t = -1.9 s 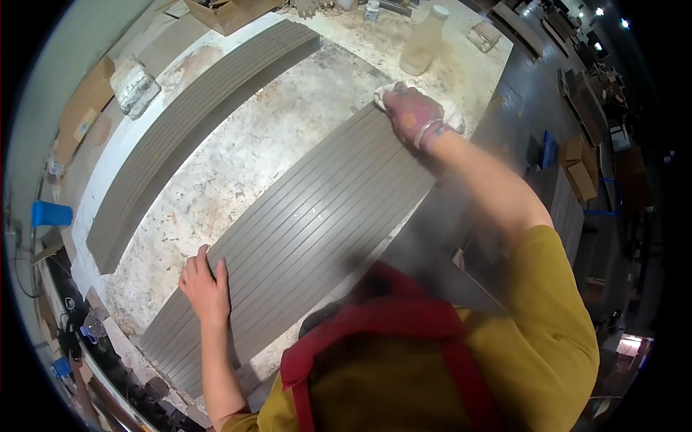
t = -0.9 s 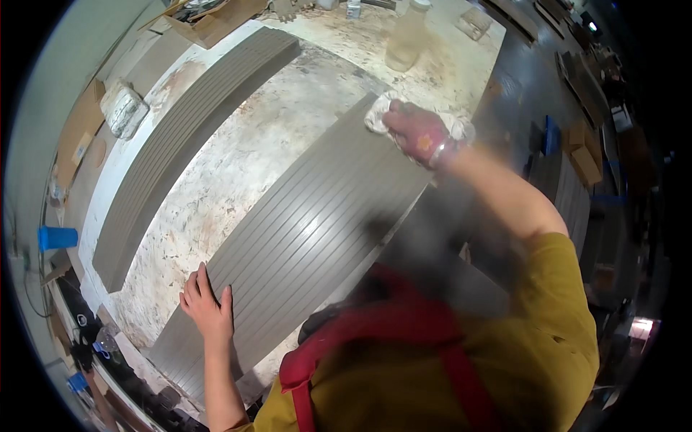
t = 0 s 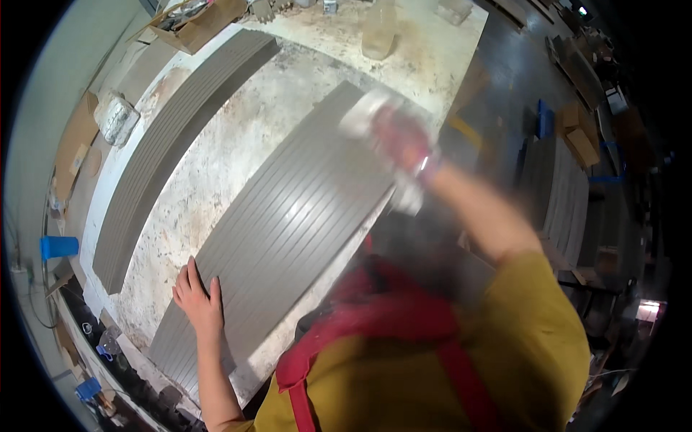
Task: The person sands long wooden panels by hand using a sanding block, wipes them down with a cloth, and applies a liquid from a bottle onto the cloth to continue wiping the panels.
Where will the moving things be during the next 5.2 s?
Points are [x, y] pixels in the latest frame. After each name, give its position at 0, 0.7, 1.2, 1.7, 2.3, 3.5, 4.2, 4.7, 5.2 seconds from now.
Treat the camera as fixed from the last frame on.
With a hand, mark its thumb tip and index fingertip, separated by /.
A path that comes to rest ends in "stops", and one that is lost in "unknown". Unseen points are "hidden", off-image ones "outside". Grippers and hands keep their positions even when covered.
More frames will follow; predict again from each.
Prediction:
white wiping cloth: [376, 121] [431, 145] [382, 178] [398, 167] [293, 252] [207, 369] [184, 360] [182, 364] [191, 331]
left hand: [214, 282]/[190, 263] [284, 319]/[259, 283] [281, 318]/[257, 282] [280, 318]/[257, 283] [285, 312]/[256, 276] [184, 393]/[187, 370] [190, 372]/[174, 360] [186, 374]/[179, 359] [153, 358]/[156, 337]
right hand: [376, 135]/[376, 123] [400, 121]/[394, 113] [386, 175]/[376, 158] [412, 157]/[409, 141] [311, 274]/[295, 265] [233, 379]/[222, 379] [196, 371]/[192, 369] [192, 376]/[187, 375] [203, 340]/[199, 340]

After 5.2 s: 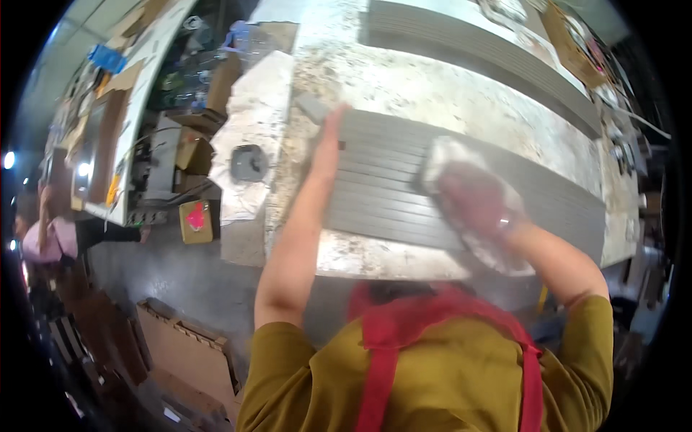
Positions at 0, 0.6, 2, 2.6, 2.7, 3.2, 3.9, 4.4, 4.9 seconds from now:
white wiping cloth: [460, 178] [436, 162] [407, 134] [511, 181] [497, 180] [484, 156] [462, 161] [553, 230] [586, 250]
left hand: [336, 113]/[346, 106] [333, 110]/[359, 106] [327, 106]/[333, 99] [330, 108]/[349, 105] [329, 106]/[350, 104] [337, 108]/[359, 105] [320, 103]/[339, 102] [488, 157]/[484, 139] [484, 157]/[479, 146]
right hand: [456, 198]/[451, 191] [420, 182]/[417, 174] [364, 128]/[364, 120] [475, 156]/[472, 147] [460, 153]/[456, 154] [429, 137]/[421, 130] [407, 137]/[405, 128] [542, 188]/[542, 183] [590, 219]/[590, 210]

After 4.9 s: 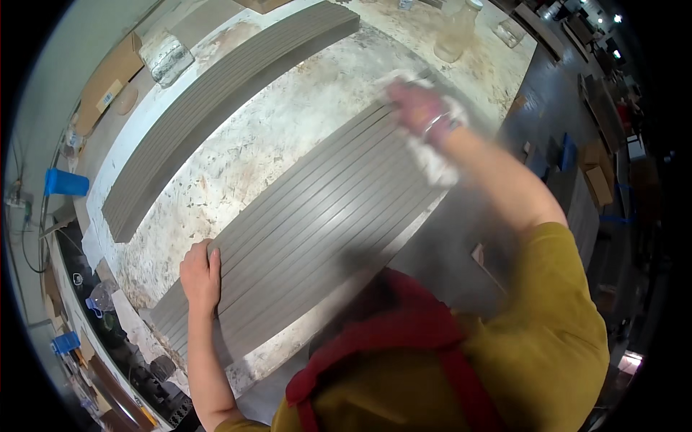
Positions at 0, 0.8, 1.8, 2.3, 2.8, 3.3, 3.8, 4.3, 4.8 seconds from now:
white wiping cloth: [430, 140] [409, 152] [536, 154] [424, 143] [429, 128] [443, 122] [346, 213] [395, 190] [424, 143]
bundle of long gray wooden panels: [308, 186] [308, 186] [308, 186] [335, 149] [336, 144] [325, 173] [311, 191] stops
left hand: [215, 252]/[210, 243] [252, 212]/[242, 209] [242, 213]/[230, 202] [297, 158]/[282, 172] [295, 160]/[281, 175] [280, 189]/[269, 185] [225, 247]/[210, 234] [328, 296]/[308, 254] [331, 295]/[309, 253]
right hand: [393, 112]/[385, 102] [362, 143]/[343, 131] [503, 105]/[498, 102] [397, 89]/[386, 81] [415, 68]/[412, 64] [432, 77]/[430, 69] [278, 233]/[276, 225] [376, 214]/[362, 212] [425, 164]/[416, 159]

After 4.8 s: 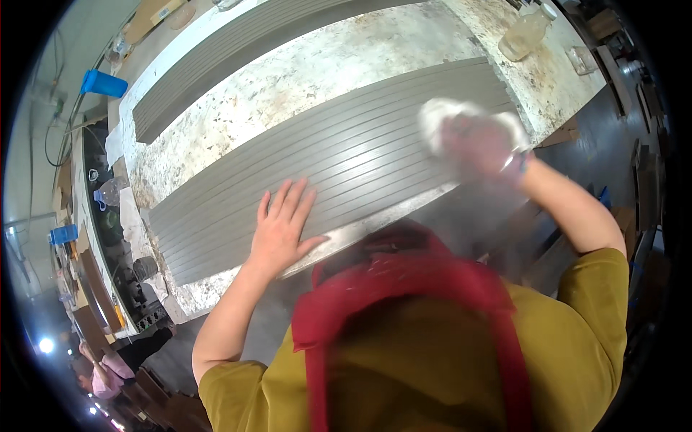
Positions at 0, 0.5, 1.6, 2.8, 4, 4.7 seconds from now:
white wiping cloth: [460, 124] [559, 101] [517, 76] stops
bundle of long gray wooden panels: [351, 189] [351, 189] [354, 195] [361, 236] [345, 252] [332, 239]
left hand: [321, 240]/[312, 191] [369, 215]/[373, 179] [172, 261]/[173, 253] [187, 271]/[194, 278] [173, 272]/[183, 274] [162, 276]/[167, 276]
right hand: [453, 143]/[446, 136] [548, 64]/[545, 52] [535, 117]/[523, 107] [536, 115]/[529, 121] [543, 125]/[534, 124] [546, 112]/[542, 100]

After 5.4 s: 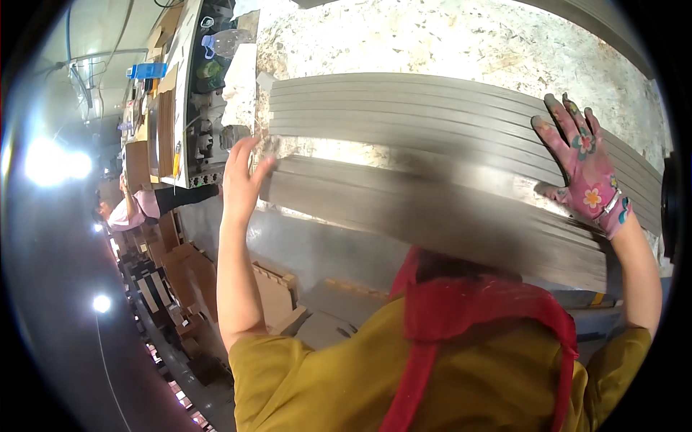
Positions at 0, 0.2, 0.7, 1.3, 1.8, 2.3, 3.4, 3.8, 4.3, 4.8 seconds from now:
gray sanding block: [265, 82] [265, 82] [265, 82] [265, 83] [360, 176] [337, 141] [382, 157] [367, 146] [358, 158] [385, 154]
bundle of long gray wooden panels: [432, 211] [427, 219] [428, 211] [430, 212] [430, 212] [435, 202] [427, 219] [430, 222] stops
bundle of long gray wooden panels: [454, 119] [447, 119] [438, 86] [439, 85] [460, 84] stops
left hand: [277, 163]/[263, 139] [313, 216]/[306, 162] [298, 198]/[288, 155] [268, 82]/[247, 81] [348, 201]/[340, 152] [288, 159]/[285, 146] [281, 160]/[289, 162] [281, 165]/[286, 165] stops
right hand: [556, 190]/[545, 121] [557, 188]/[546, 118] [564, 151]/[559, 89] [561, 150]/[566, 90] [376, 126]/[364, 162] [344, 148]/[330, 123] [387, 154]/[369, 149] [377, 143]/[375, 141] [373, 160]/[373, 151] [414, 157]/[416, 147]

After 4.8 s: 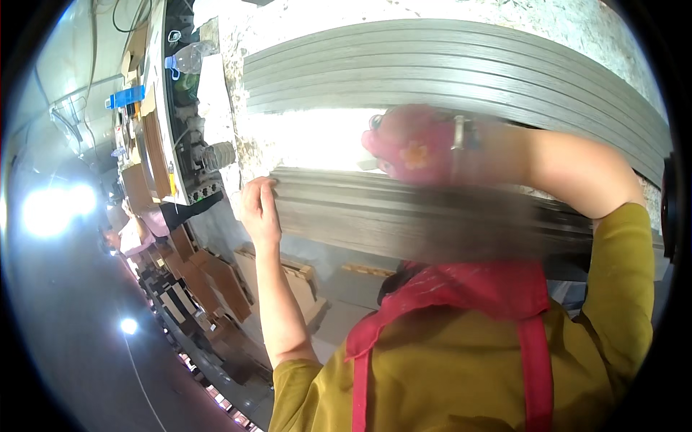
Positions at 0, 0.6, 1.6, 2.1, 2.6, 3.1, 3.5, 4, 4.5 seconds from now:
gray sanding block: [373, 160] hidden hidden hidden hidden hidden [235, 95] stops
bundle of long gray wooden panels: [432, 218] [420, 211] [435, 175] [409, 153] [402, 160] [403, 154] [430, 161] [432, 164] [470, 142]
left hand: [265, 186]/[273, 185] [227, 202]/[236, 187] [345, 205]/[360, 159] [362, 205]/[358, 144] [304, 189]/[278, 150] [308, 176]/[292, 143] [270, 169]/[265, 144] [261, 160]/[280, 145] [252, 163]/[275, 154]
right hand: [406, 157]/[406, 146] [415, 163]/[399, 141] [227, 94]/[232, 75] [235, 109]/[221, 98] [300, 202]/[312, 147] [342, 169]/[342, 125] unknown

